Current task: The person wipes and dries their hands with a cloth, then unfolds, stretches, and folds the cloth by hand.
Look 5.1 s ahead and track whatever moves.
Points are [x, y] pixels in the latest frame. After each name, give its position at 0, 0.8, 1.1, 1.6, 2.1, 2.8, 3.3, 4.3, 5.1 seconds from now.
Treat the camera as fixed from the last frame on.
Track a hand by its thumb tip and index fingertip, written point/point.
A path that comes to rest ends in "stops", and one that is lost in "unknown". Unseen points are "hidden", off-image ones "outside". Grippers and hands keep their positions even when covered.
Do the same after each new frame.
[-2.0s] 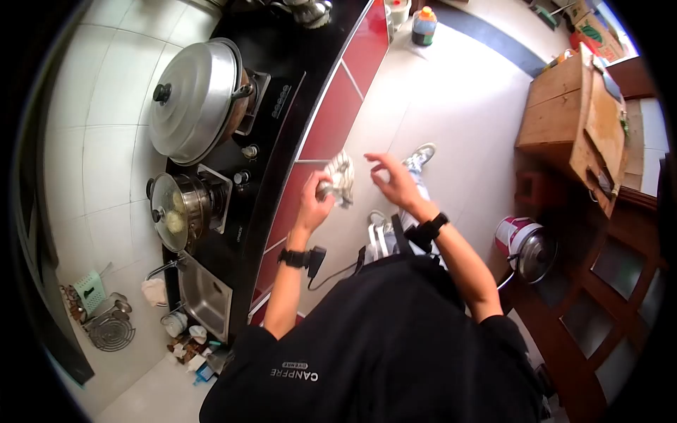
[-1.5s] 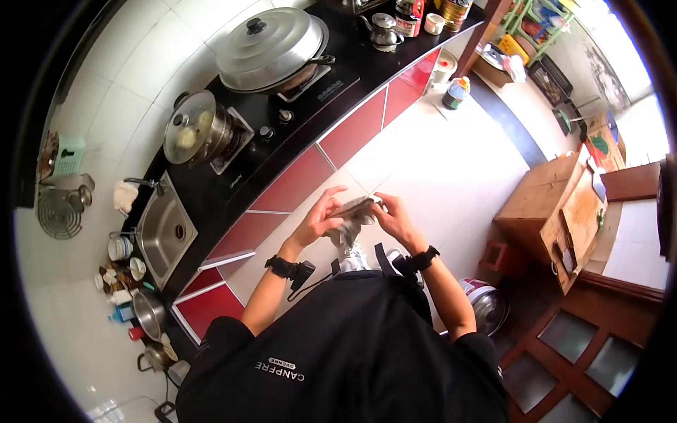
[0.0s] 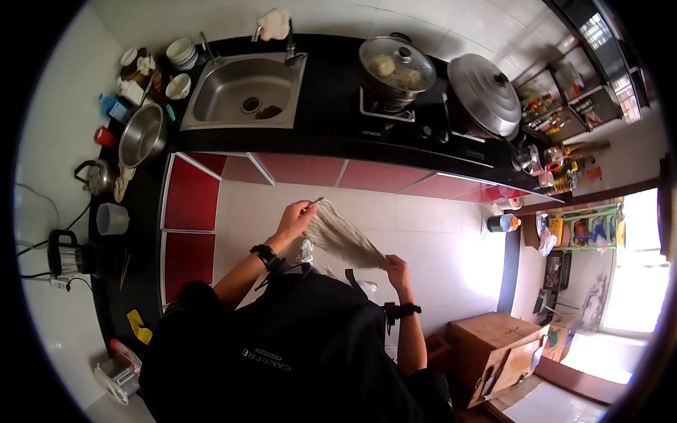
striped off-white cloth: [344, 237] [334, 147] [334, 147] [323, 147] [243, 141] [216, 136] [285, 138] [291, 151] [277, 166]
left hand: [317, 207]/[312, 214] [322, 169]/[320, 144] [328, 161]/[323, 136] [315, 168]/[314, 140] [239, 159]/[235, 138] [220, 153]/[212, 128] [287, 155]/[280, 129] [280, 175]/[289, 164] [258, 175]/[258, 164]
right hand: [384, 262]/[383, 258] [345, 170]/[355, 151] [346, 169]/[356, 144] [322, 171]/[341, 146] [239, 166]/[250, 140] [233, 155]/[224, 136] [299, 147]/[307, 133] [296, 149]/[292, 133] [292, 172]/[296, 155]

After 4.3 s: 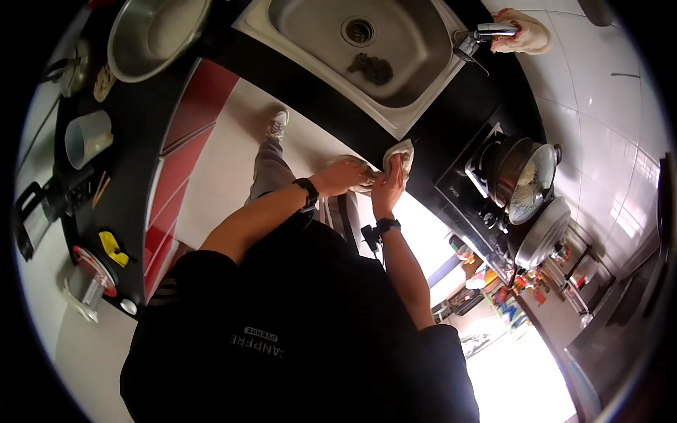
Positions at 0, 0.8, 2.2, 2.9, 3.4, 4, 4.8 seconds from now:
striped off-white cloth: [381, 171] [366, 220] [404, 336] [416, 335] [441, 342] [468, 344] [474, 345]
left hand: [350, 185]/[368, 181] [341, 222]/[350, 212] [409, 343]/[413, 344] [440, 333]/[441, 333] [458, 339]/[459, 338] [468, 344]/[470, 342] [474, 346]/[475, 346]
right hand: [387, 176]/[396, 154] [377, 232]/[390, 211] [392, 329]/[399, 329] [394, 336]/[396, 335] [426, 347]/[426, 344] [464, 345]/[467, 344] [473, 345]/[473, 344]

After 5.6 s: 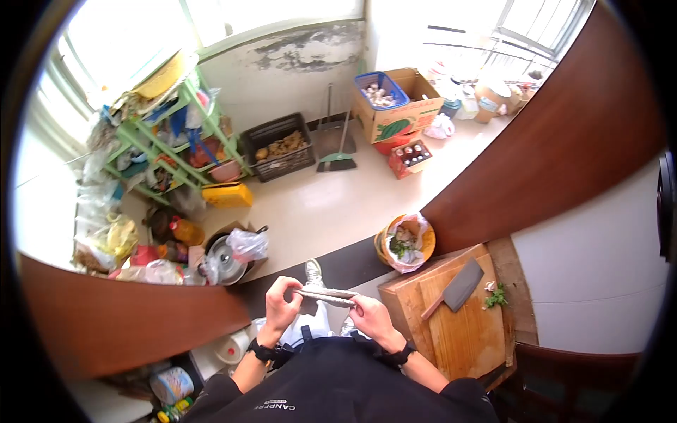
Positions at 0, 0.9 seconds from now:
striped off-white cloth: [326, 296] [353, 185]
left hand: [296, 292]/[298, 286] [330, 175]/[334, 172]
right hand: [353, 309]/[351, 302] [375, 202]/[377, 197]

